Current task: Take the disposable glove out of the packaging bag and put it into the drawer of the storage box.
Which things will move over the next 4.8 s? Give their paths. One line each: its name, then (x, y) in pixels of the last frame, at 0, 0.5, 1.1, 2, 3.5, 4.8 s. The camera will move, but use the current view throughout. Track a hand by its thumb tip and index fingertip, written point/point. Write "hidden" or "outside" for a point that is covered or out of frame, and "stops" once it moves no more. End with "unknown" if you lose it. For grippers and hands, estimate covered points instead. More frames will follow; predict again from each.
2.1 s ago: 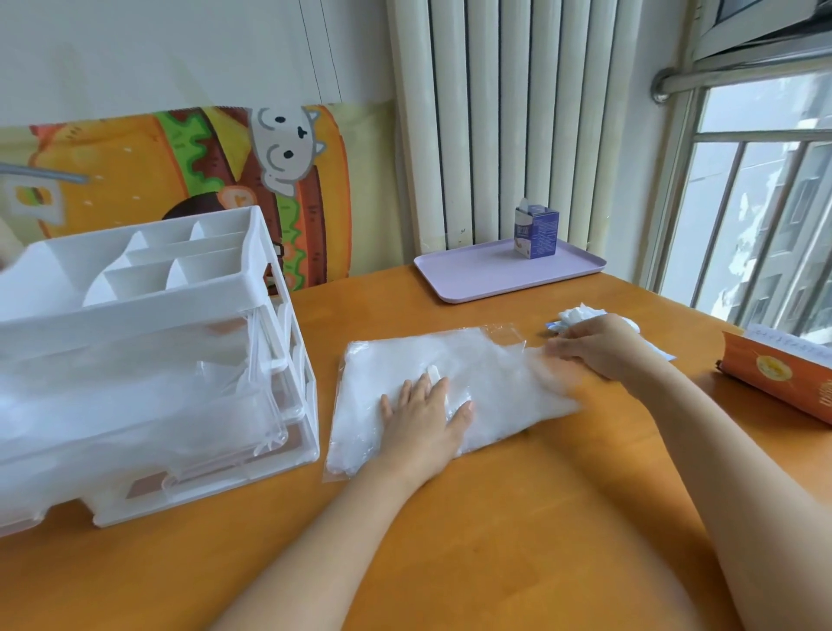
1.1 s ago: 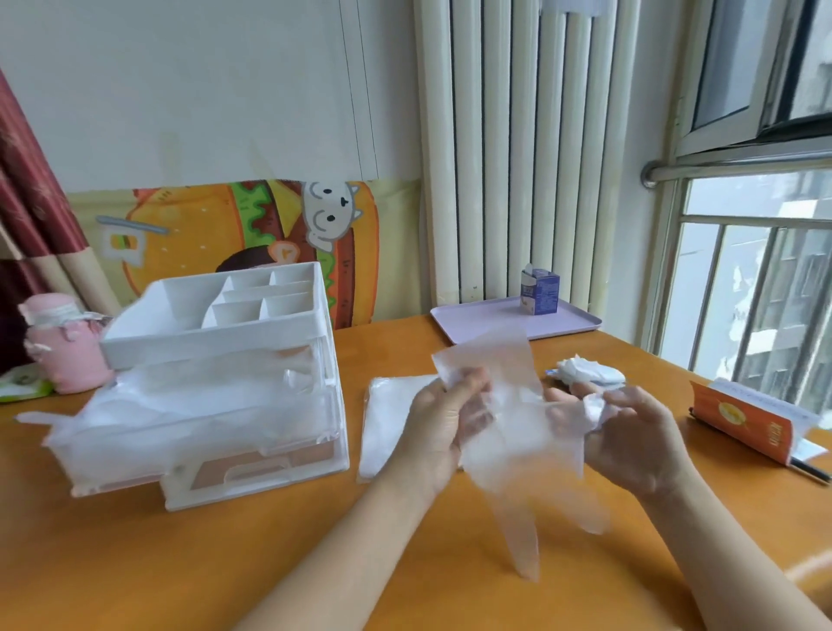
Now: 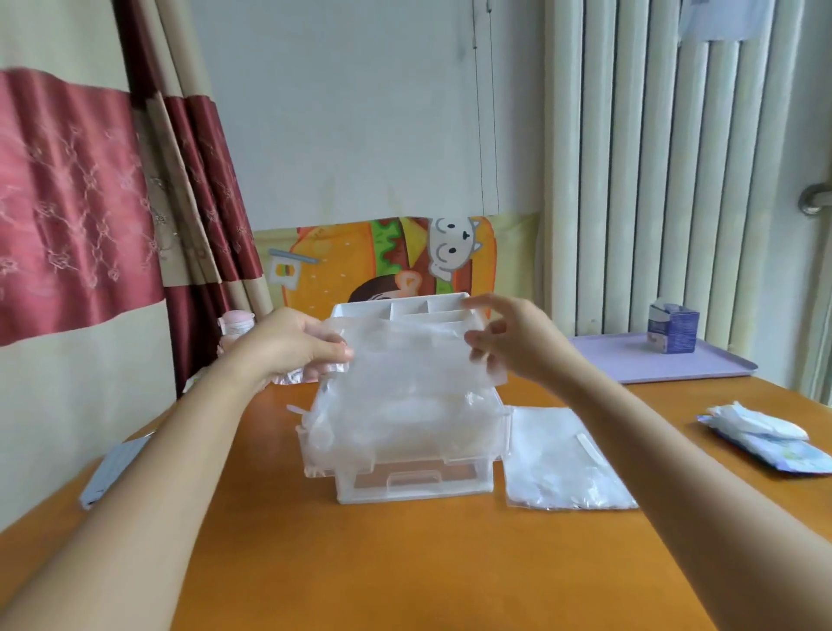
clear disposable glove: (400, 364) (419, 399) (420, 400) (412, 410) (407, 410) (392, 411)
left hand: (352, 358)/(344, 356) (403, 379)/(397, 383) (403, 389)/(409, 395) (413, 414)/(404, 397) (406, 424)/(407, 397) (383, 369)/(371, 388)
right hand: (469, 333)/(459, 306) (451, 355)/(452, 333) (445, 364)/(453, 347) (412, 423)/(407, 403) (408, 418)/(410, 416) (399, 414)/(404, 398)

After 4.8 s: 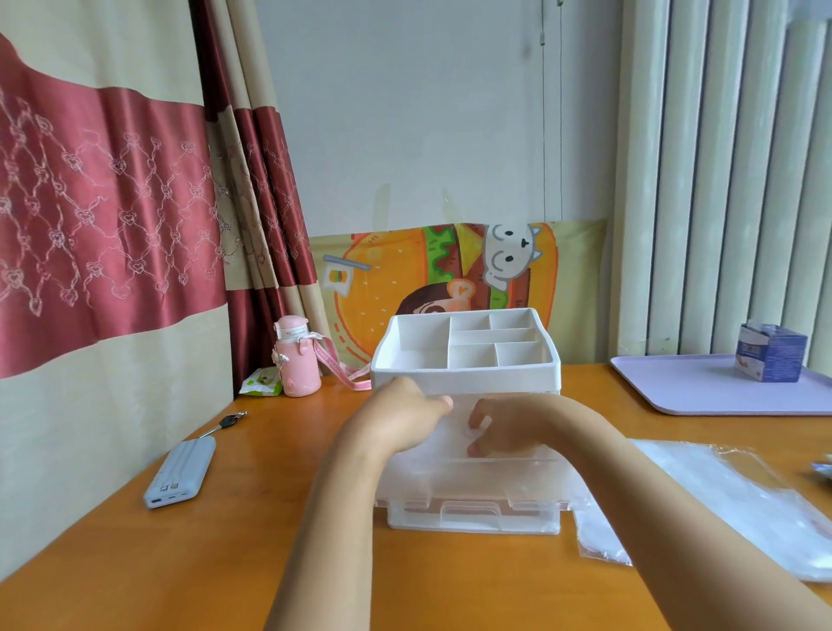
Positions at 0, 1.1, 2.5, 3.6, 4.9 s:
clear disposable glove: hidden hidden (792, 499) outside (478, 407)
left hand: (448, 394)/(433, 413) (712, 444)/(683, 486) (702, 519)/(664, 482) (762, 439)/(757, 449) (514, 344)/(509, 345)
right hand: (463, 445)/(465, 424) (690, 377)/(731, 426) outside outside (526, 349)/(522, 303)

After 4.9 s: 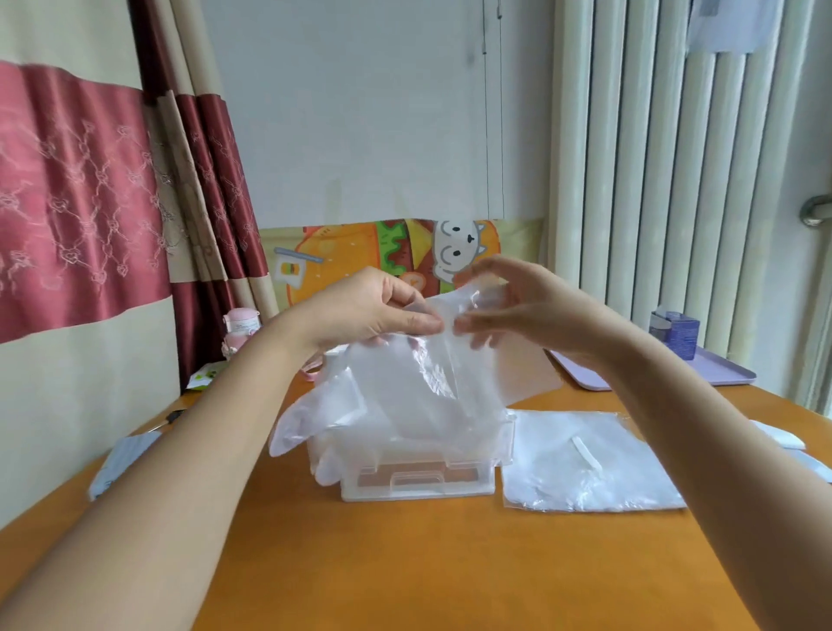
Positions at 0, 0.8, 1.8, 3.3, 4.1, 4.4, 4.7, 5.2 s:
clear disposable glove: (416, 377) (395, 390) (416, 407) (426, 410) hidden hidden hidden hidden
clear disposable glove: hidden hidden hidden hidden hidden hidden (647, 455) (646, 430)
left hand: (446, 322)/(443, 325) (354, 358)/(344, 346) (407, 424)/(410, 393) (426, 442)/(404, 397) (625, 476)/(618, 466) (618, 464)/(593, 438) (613, 467)/(589, 443) (610, 462)/(589, 444)
right hand: (454, 325)/(453, 288) (448, 381)/(454, 359) (413, 416)/(425, 405) (448, 386)/(427, 380) (674, 429)/(680, 434) (686, 438)/(678, 448) (652, 439)/(662, 446) (659, 401)/(677, 418)

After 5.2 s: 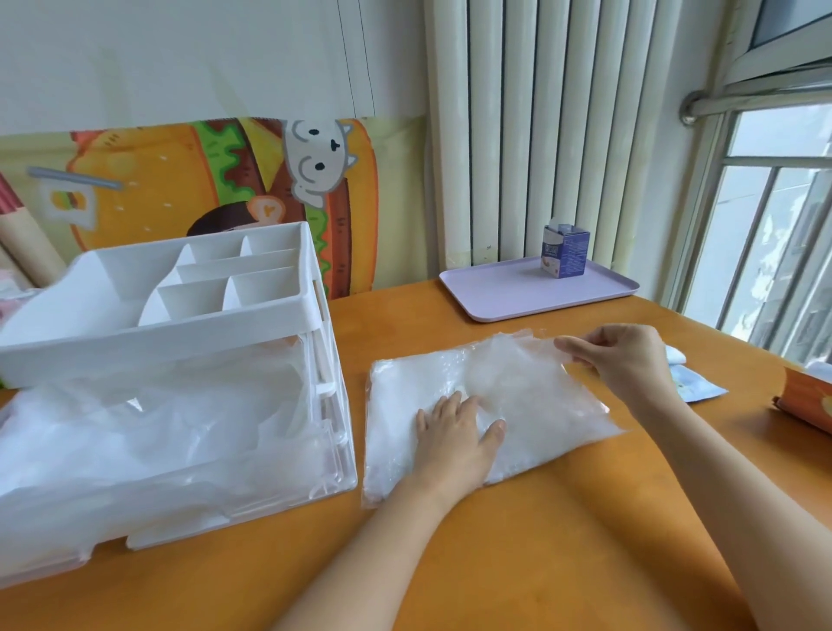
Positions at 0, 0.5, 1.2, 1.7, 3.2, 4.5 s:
clear disposable glove: (536, 375) (555, 354) (557, 405) (427, 453) (209, 396) (180, 426)
left hand: (498, 416)/(477, 393) (488, 340)/(506, 351) (534, 384)/(523, 348) (411, 369)/(378, 237) (183, 394)/(203, 371) (84, 500)/(183, 382)
right hand: (550, 337)/(570, 356) (604, 283)/(570, 278) (583, 322)/(543, 324) (521, 271)/(448, 273) (249, 378)/(258, 381) (196, 464)/(218, 399)

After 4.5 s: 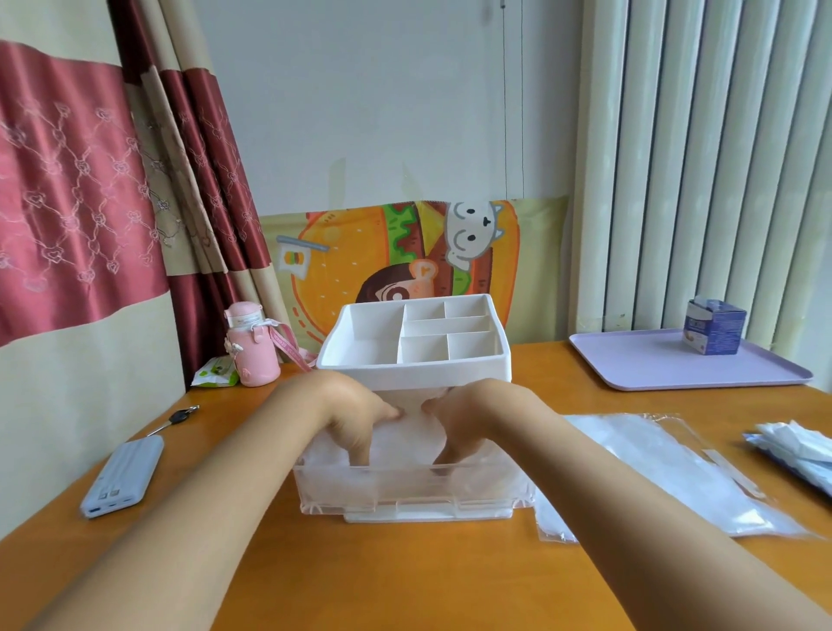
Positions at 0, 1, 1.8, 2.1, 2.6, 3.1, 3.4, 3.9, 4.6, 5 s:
clear disposable glove: hidden hidden hidden (688, 469) (687, 461) (721, 396) (720, 462) (776, 502) (488, 369) (419, 376)
left hand: (362, 472)/(405, 405) (492, 362)/(479, 384) (636, 490)/(597, 453) (623, 484)/(585, 450) (618, 481)/(585, 452) (653, 413)/(657, 443) (653, 394)/(734, 426) (770, 460)/(792, 470) (480, 368)/(480, 368) (367, 370)/(350, 387)
right hand: (424, 465)/(426, 421) (493, 354)/(513, 387) (736, 466)/(704, 467) (689, 455)/(693, 476) (715, 436)/(710, 451) (783, 414)/(732, 405) (809, 456)/(750, 460) (808, 377)/(719, 409) (510, 254)/(514, 270) (483, 356)/(502, 376)

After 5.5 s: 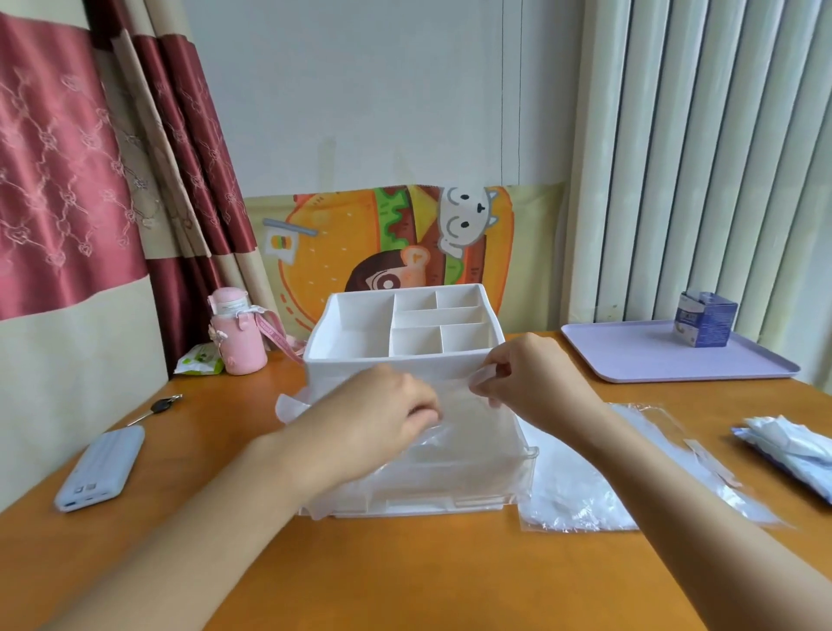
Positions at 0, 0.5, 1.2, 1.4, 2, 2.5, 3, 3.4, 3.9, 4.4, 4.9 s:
clear disposable glove: (442, 419) (426, 430) (416, 429) (422, 419) (402, 428) hidden hidden hidden hidden hidden hidden
clear plastic storage drawer: (419, 471) (419, 471) (419, 471) (419, 471) (413, 462) (419, 459) (423, 460) (420, 445) (411, 432) (417, 428) (414, 421)
left hand: (438, 404)/(444, 411) (423, 458)/(446, 425) (414, 461)/(407, 400) (431, 439)/(418, 390) (370, 483)/(334, 376) (384, 493)/(362, 418) (400, 493)/(400, 445) (395, 448)/(384, 457) (341, 434)/(321, 389) (366, 435)/(351, 380) (345, 411)/(342, 364)
right hand: (478, 379)/(489, 397) (452, 421)/(428, 424) (423, 463)/(420, 418) (434, 445)/(412, 397) (469, 491)/(447, 412) (454, 483)/(448, 438) (483, 485)/(469, 391) (486, 465)/(471, 419) (474, 429)/(479, 339) (460, 426)/(465, 335) (449, 408)/(461, 333)

